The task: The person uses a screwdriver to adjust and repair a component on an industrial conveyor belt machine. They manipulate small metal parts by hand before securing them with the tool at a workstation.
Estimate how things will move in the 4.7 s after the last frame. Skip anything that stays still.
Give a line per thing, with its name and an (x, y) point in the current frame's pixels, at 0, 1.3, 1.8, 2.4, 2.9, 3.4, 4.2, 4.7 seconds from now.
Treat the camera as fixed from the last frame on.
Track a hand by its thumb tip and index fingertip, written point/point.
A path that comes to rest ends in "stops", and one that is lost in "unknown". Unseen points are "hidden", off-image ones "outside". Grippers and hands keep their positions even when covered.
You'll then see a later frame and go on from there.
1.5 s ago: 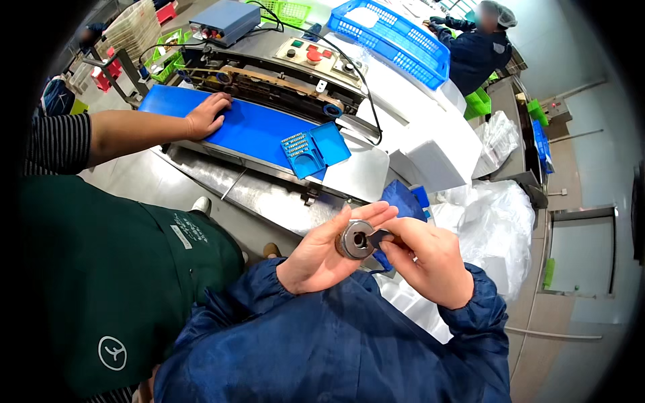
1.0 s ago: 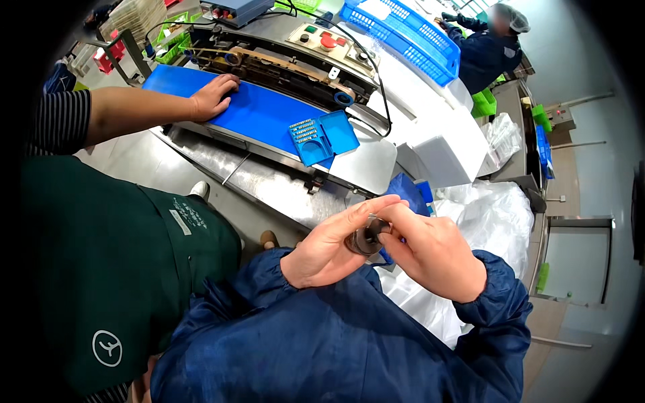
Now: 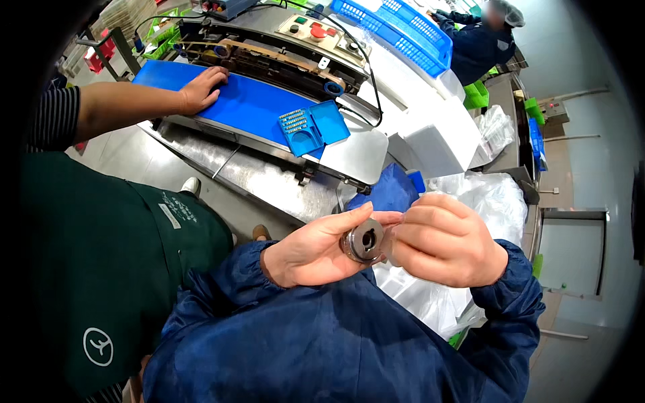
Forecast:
round metal wheel with center hole: (364, 241) (371, 236) (362, 233) (329, 187) (329, 163) (336, 195) (358, 230) (361, 223)
flat metal key-like screwdriver: (388, 234) (386, 228) (444, 213) hidden hidden (410, 204) (370, 223) (373, 209)
left hand: (361, 200)/(398, 217) (372, 201)/(404, 202) (356, 191)/(396, 201) (313, 142)/(358, 145) (303, 122)/(346, 123) (325, 157)/(341, 168) (354, 195)/(376, 206) (355, 186)/(375, 198)
right hand: (405, 248)/(404, 243) (395, 231)/(389, 212) (455, 198)/(446, 200) (429, 192)/(416, 188) (348, 213)/(367, 160) (417, 195)/(403, 172) (367, 223)/(372, 216) (374, 213)/(382, 209)

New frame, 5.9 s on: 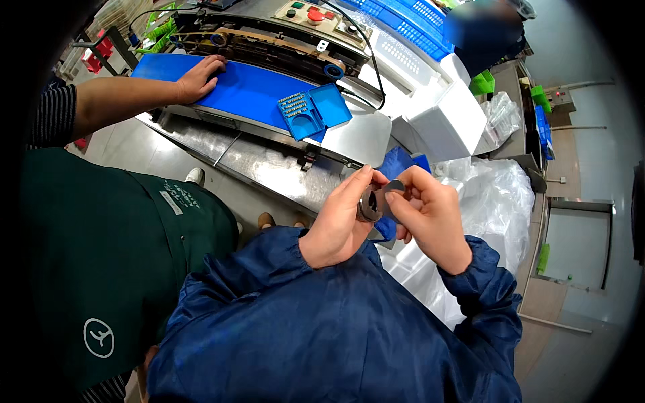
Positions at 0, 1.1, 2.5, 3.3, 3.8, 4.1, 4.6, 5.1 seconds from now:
round metal wheel with center hole: (369, 204) (381, 250) (384, 213) (384, 221) (387, 223) (380, 223) (380, 230) (380, 223)
flat metal key-like screwdriver: (392, 191) hidden (397, 220) (398, 226) (398, 230) (432, 204) (411, 210) (390, 218)
left hand: (360, 166)/(382, 180) (394, 214)/(406, 232) (377, 175)/(397, 189) (383, 184)/(408, 201) (387, 186)/(412, 205) (378, 181)/(403, 200) (384, 191)/(406, 208) (384, 186)/(409, 203)
right hand: (389, 198)/(393, 196) (409, 263)/(404, 256) (400, 229)/(398, 217) (397, 237)/(400, 226) (399, 238)/(403, 223) (438, 204)/(421, 180) (408, 243)/(398, 226) (398, 231)/(395, 220)

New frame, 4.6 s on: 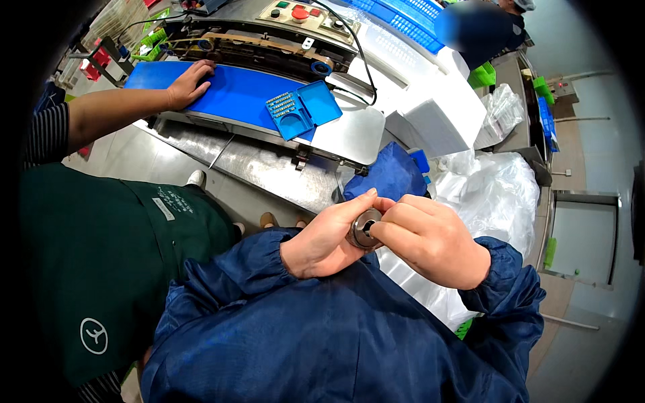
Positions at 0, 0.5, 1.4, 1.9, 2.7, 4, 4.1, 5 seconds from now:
round metal wheel with center hole: (366, 230) (365, 223) (369, 218) (364, 214) (370, 230) (370, 222) (371, 222) (370, 231)
flat metal key-like screwdriver: (395, 210) (371, 218) (400, 204) (384, 201) (389, 218) hidden hidden hidden
left hand: (368, 190)/(393, 207) (368, 184)/(395, 201) (365, 181)/(389, 190) (358, 176)/(385, 185) (380, 197)/(392, 213) (378, 187)/(394, 201) (379, 187)/(396, 200) (384, 193)/(404, 213)
right hand: (392, 245)/(380, 227) (381, 232)/(377, 221) (401, 201)/(403, 195) (384, 206)/(387, 197) (406, 246)/(400, 236) (389, 238)/(386, 228) (389, 239)/(386, 227) (389, 244)/(394, 234)

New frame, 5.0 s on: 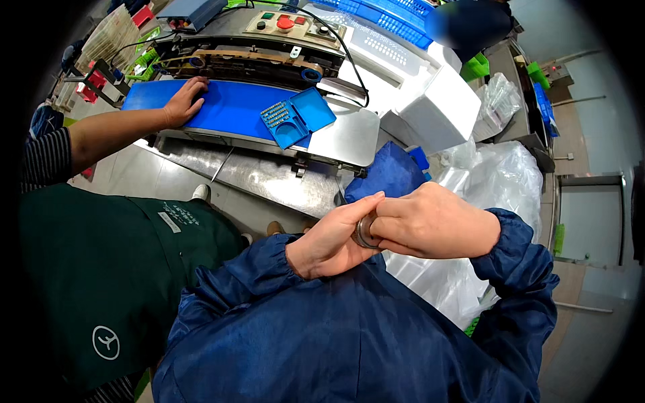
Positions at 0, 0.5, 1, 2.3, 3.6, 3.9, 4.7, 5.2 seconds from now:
round metal wheel with center hole: (367, 231) (370, 226) (366, 222) (367, 229) (374, 228) (377, 231) (373, 222) (366, 206)
flat metal key-like screwdriver: hidden (387, 233) (414, 198) hidden hidden hidden (382, 223) (404, 194)
left hand: (379, 192)/(399, 210) (375, 190)/(397, 204) (373, 189)/(394, 199) (377, 191)/(403, 202) (379, 194)/(400, 206) (383, 197)/(403, 207) (377, 184)/(395, 195) (368, 174)/(380, 185)
right hand: (386, 242)/(390, 232) (392, 241)/(392, 225) (420, 204)/(402, 168) (387, 242)/(398, 234) (401, 248)/(390, 240) (402, 251)/(393, 241) (391, 226)/(384, 215) (410, 194)/(407, 188)

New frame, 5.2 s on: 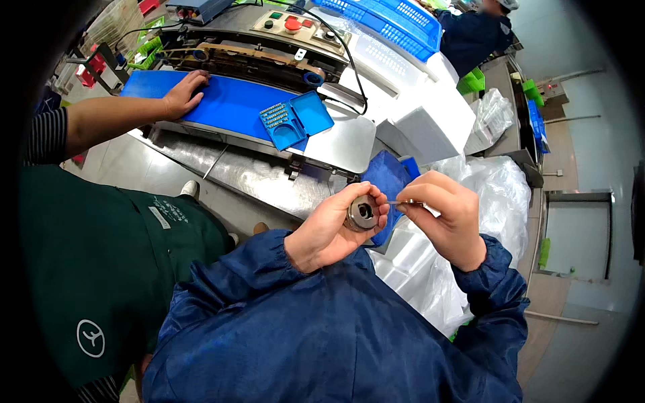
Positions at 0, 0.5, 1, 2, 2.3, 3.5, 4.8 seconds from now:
round metal wheel with center hole: (362, 213) (367, 255) (366, 268) (367, 230) (367, 234) (367, 224) (360, 231)
flat metal key-like screwdriver: (401, 204) hidden hidden (407, 222) (383, 232) (399, 219) hidden
left hand: (366, 182)/(376, 194) (382, 223)/(393, 240) (388, 239)/(393, 259) (373, 198)/(385, 214) (377, 205)/(387, 220) (376, 194)/(384, 207) (369, 197)/(382, 210)
right hand: (407, 204)/(404, 198) (400, 265)/(395, 260) (402, 276)/(391, 273) (409, 225)/(407, 214) (391, 238)/(390, 229) (413, 215)/(416, 206) (373, 241)/(376, 234)

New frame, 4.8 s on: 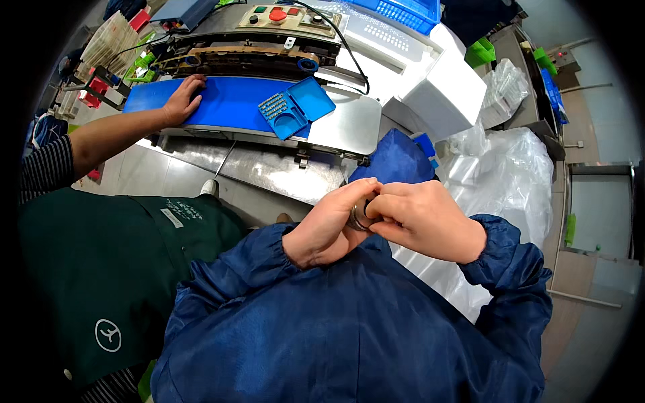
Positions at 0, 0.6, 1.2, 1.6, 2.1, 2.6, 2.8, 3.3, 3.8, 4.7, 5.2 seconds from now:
round metal wheel with center hole: (363, 214) (367, 217) (362, 213) (360, 228) (364, 245) (366, 232) (371, 219) (368, 209) (369, 212) (359, 204) (360, 206)
flat metal key-like screwdriver: hidden hidden (416, 185) (403, 196) (388, 210) (373, 223) (375, 206) (408, 196) (449, 191) hidden hidden
left hand: (370, 178)/(385, 190) (376, 179)/(391, 197) (367, 180)/(378, 194) (370, 192)/(382, 210) (385, 211)/(393, 231) (383, 199)/(397, 216) (378, 183)/(393, 194) (374, 177)/(386, 191) (373, 178)/(388, 194) (357, 167)/(377, 179) (361, 168)/(380, 186)
right hand: (376, 224)/(379, 216) (385, 231)/(383, 220) (415, 179)/(399, 160) (399, 245)/(396, 235) (398, 261)/(389, 257) (396, 246)/(382, 239) (396, 227)/(382, 216) (406, 204)/(398, 190) (448, 188)/(439, 184) (374, 224)/(372, 209) (374, 223)/(375, 211)

